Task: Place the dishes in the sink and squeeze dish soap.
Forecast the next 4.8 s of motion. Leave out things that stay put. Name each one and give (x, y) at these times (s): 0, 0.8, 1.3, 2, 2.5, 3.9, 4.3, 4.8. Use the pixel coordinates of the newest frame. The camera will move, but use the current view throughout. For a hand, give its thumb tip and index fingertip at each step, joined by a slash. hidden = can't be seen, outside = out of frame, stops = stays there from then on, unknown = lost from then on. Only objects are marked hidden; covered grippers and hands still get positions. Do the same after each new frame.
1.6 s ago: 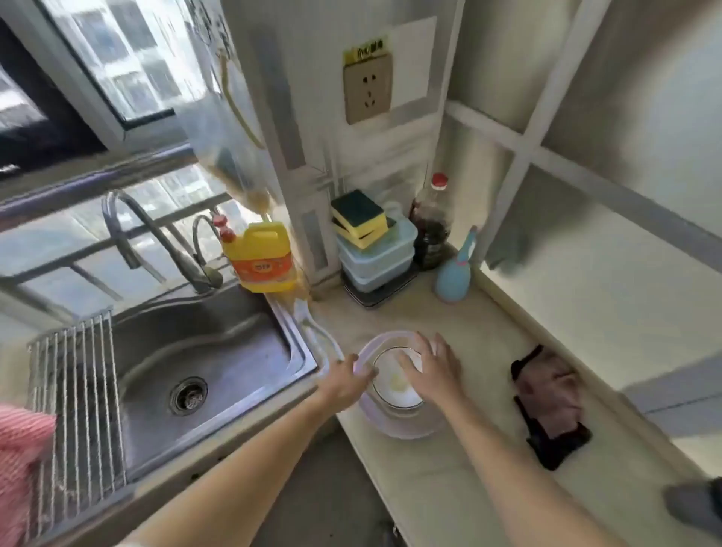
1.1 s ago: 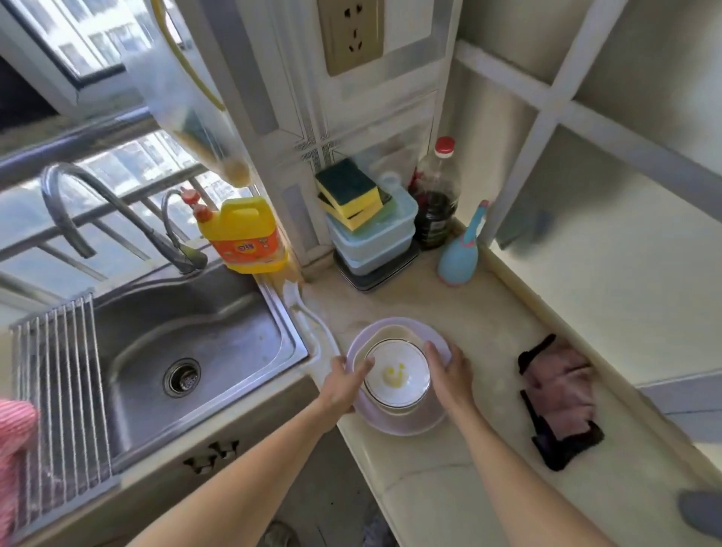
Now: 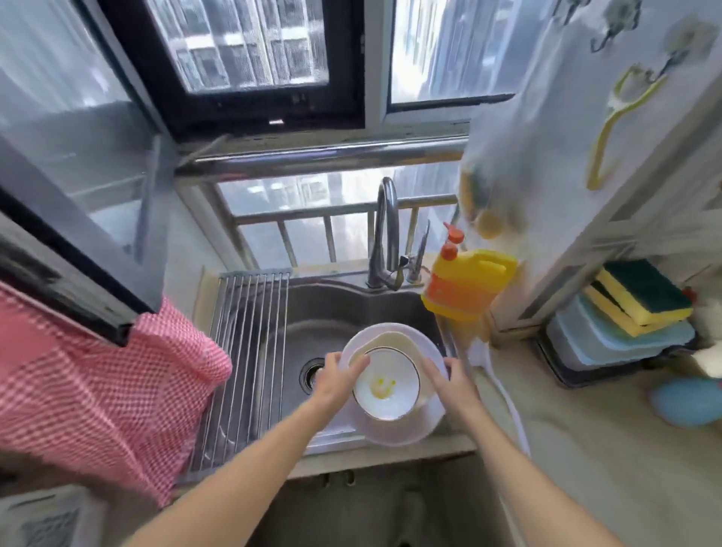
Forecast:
small white bowl: (386, 383) (367, 373) stops
cream square bowl: (394, 374) (369, 374) stops
lavender plate: (394, 386) (371, 387) stops
yellow dish soap pump bottle: (465, 282) (465, 282) (465, 282) (465, 282) (465, 282) (444, 305) (340, 334) (324, 309)
left hand: (367, 354)/(349, 359) (355, 365)/(335, 374) (356, 385)/(346, 374) (351, 367)/(365, 366) (346, 362)/(357, 360) (357, 340)/(371, 340) (345, 277)/(339, 305) (311, 309)/(321, 299)
right hand: (422, 359)/(435, 365) (386, 361)/(396, 358) (392, 365)/(399, 362) (415, 359)/(409, 361) (388, 265)/(390, 267) (431, 279)/(447, 271) (329, 315)/(342, 301) (315, 337)/(311, 320)

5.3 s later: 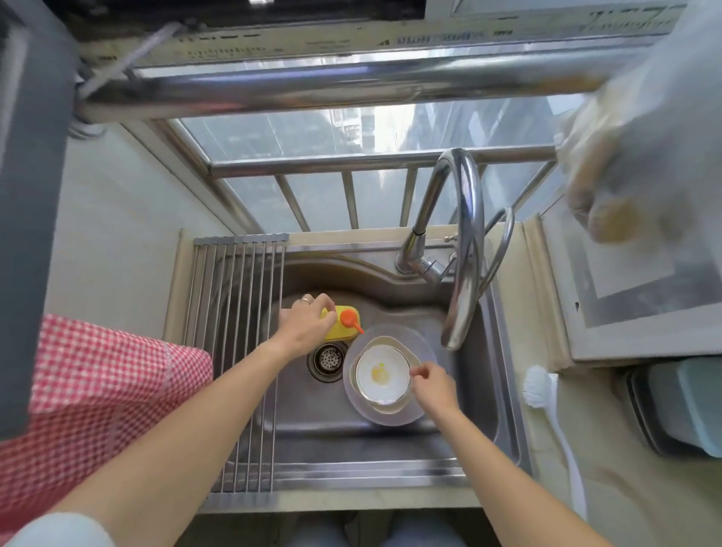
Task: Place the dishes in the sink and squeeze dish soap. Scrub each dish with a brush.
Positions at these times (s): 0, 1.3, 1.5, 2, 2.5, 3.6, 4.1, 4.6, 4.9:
yellow dish soap pump bottle: (336, 323) (338, 321) (341, 321) (369, 313) (419, 374) (566, 303) stops
white dish brush: (562, 440) (562, 440) (562, 440) (562, 440) (562, 440) (562, 440) (533, 422) (474, 384) (456, 379)
left hand: (334, 313)/(334, 317) (351, 303)/(333, 328) (356, 315)/(326, 331) (353, 326)/(355, 328) (434, 390)/(432, 387) (378, 400)/(396, 399) (432, 327)/(448, 273) (454, 314)/(452, 306) (440, 313)/(463, 292)
right hand: (419, 381)/(407, 375) (432, 373)/(427, 372) (441, 375)/(437, 373) (415, 344)/(405, 341) (416, 397)/(441, 362) (562, 375)/(579, 367) (540, 454)/(540, 450) (479, 401)/(484, 400) (461, 385)/(467, 394)

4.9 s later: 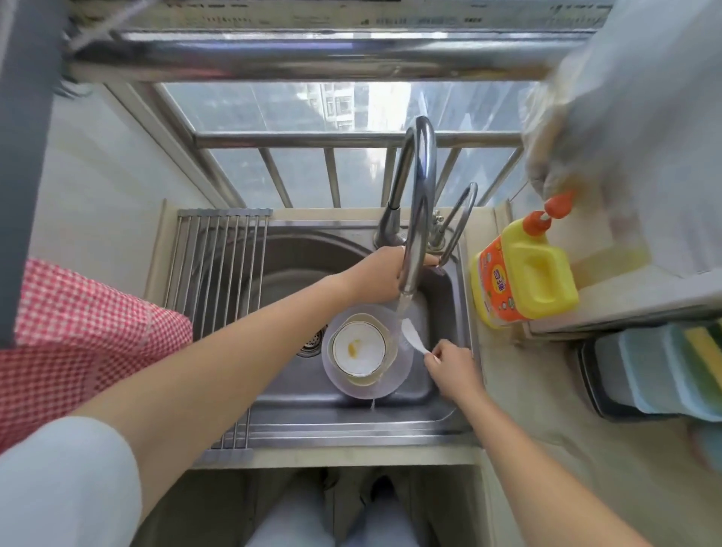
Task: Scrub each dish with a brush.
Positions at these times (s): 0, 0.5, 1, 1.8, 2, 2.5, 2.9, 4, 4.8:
white dish brush: (426, 352) (425, 349) (426, 352) (410, 363) (398, 364) (384, 371) (400, 382) (381, 371) (403, 380)
left hand: (410, 281)/(433, 263) (432, 282)/(434, 264) (409, 259)/(405, 259) (350, 355)/(347, 357) (355, 351)/(349, 356) (337, 355)/(335, 357) (336, 358)/(337, 359) (335, 348)/(335, 349) (336, 345)/(341, 344)
right hand: (430, 355)/(435, 363) (426, 354)/(429, 357) (427, 355)/(429, 359) (404, 369)/(406, 370) (396, 367)/(392, 355) (378, 365)/(377, 370) (392, 374)/(385, 371) (378, 369)/(374, 371) (392, 371)/(380, 363)

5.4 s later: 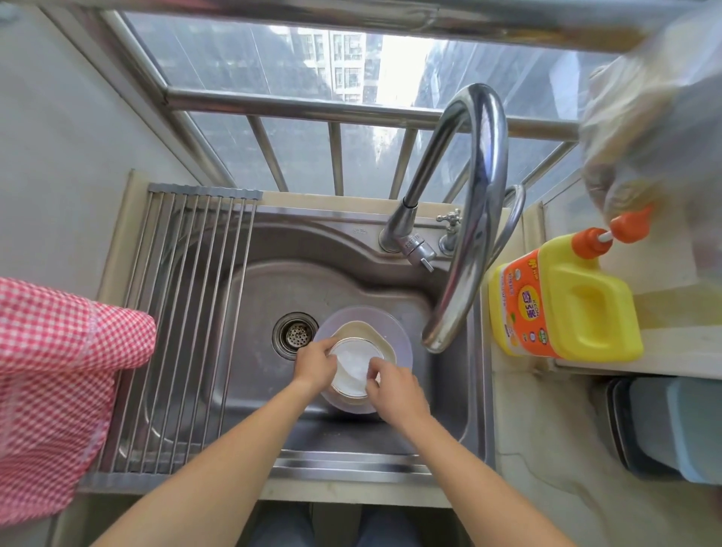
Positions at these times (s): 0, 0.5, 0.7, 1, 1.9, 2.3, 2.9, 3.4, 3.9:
small white bowl: (354, 367) (353, 367) (353, 368) (352, 366) (346, 358) (321, 357) (337, 366) (334, 361) (330, 359)
white dish brush: (381, 387) (401, 395) (393, 399) (407, 383) (389, 358) (389, 391) (379, 350) (372, 362) (373, 363)
left hand: (327, 359)/(339, 340) (327, 355)/(343, 335) (329, 353)/(345, 334) (327, 352)/(347, 332) (340, 370)/(335, 379) (300, 355)/(311, 367) (320, 358)/(333, 363) (319, 356)/(332, 356) (315, 357)/(327, 353)
right hand: (380, 382)/(374, 381) (387, 384)/(374, 374) (383, 396)/(376, 389) (396, 410)/(385, 383) (392, 357)/(388, 359) (383, 379)/(382, 379) (377, 343)/(376, 346) (373, 358)/(373, 362) (373, 364)/(371, 369)

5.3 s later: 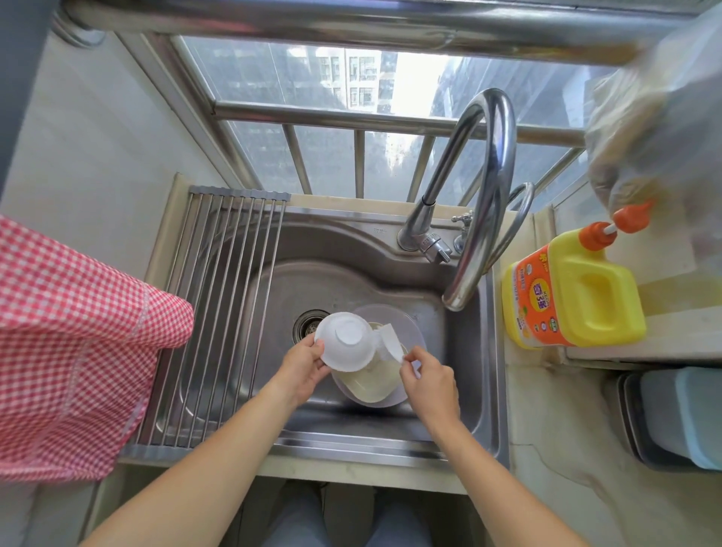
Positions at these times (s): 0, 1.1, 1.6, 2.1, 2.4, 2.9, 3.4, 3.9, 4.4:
small white bowl: (345, 342) (351, 342) (350, 346) (353, 341) (359, 349) (293, 314) (279, 299) (280, 305) (280, 305)
white dish brush: (407, 363) (396, 350) (383, 351) (374, 362) (385, 332) (401, 379) (405, 366) (390, 383) (403, 367)
left hand: (322, 344)/(330, 332) (332, 349)/(344, 339) (333, 347)/(348, 340) (342, 352)/(348, 335) (340, 352)/(352, 340) (299, 327)/(306, 326) (279, 326)/(285, 317) (338, 372)/(337, 364) (325, 351)/(332, 345)
right hand: (407, 363)/(405, 366) (393, 347)/(391, 354) (383, 347)/(384, 355) (370, 363)/(373, 370) (389, 329)/(388, 336) (391, 365)/(388, 363) (397, 354)/(396, 351) (380, 368)/(378, 371) (387, 349)/(392, 355)

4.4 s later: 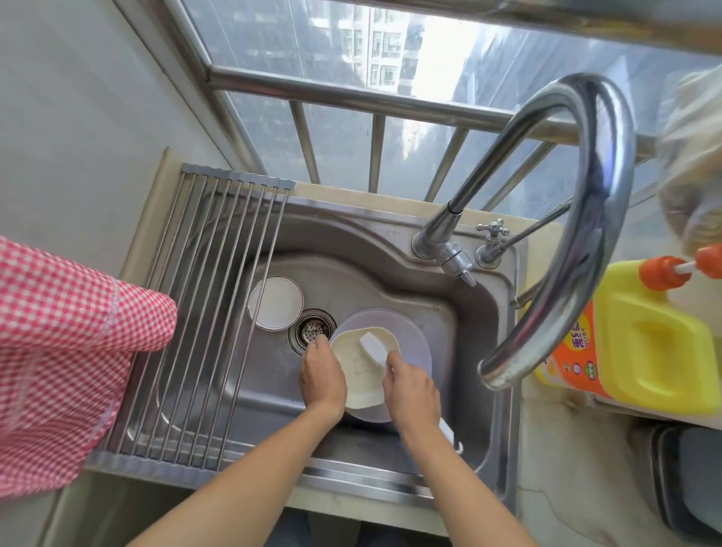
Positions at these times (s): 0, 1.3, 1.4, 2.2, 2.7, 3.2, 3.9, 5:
white dish brush: (404, 386) (402, 376) (382, 386) (393, 394) (379, 401) (381, 402) (402, 390) (411, 386)
left hand: (320, 360)/(329, 354) (326, 356)/(332, 356) (326, 357)/(333, 357) (324, 372)/(331, 364) (320, 375)/(327, 367) (322, 374)/(327, 368) (319, 374)/(323, 367) (316, 372)/(320, 364)
right hand: (389, 364)/(393, 370) (398, 375)/(403, 380) (376, 380)/(376, 382) (385, 379)/(385, 380) (376, 396)/(371, 393) (378, 398)/(373, 397) (394, 376)/(390, 376) (394, 366)/(392, 367)

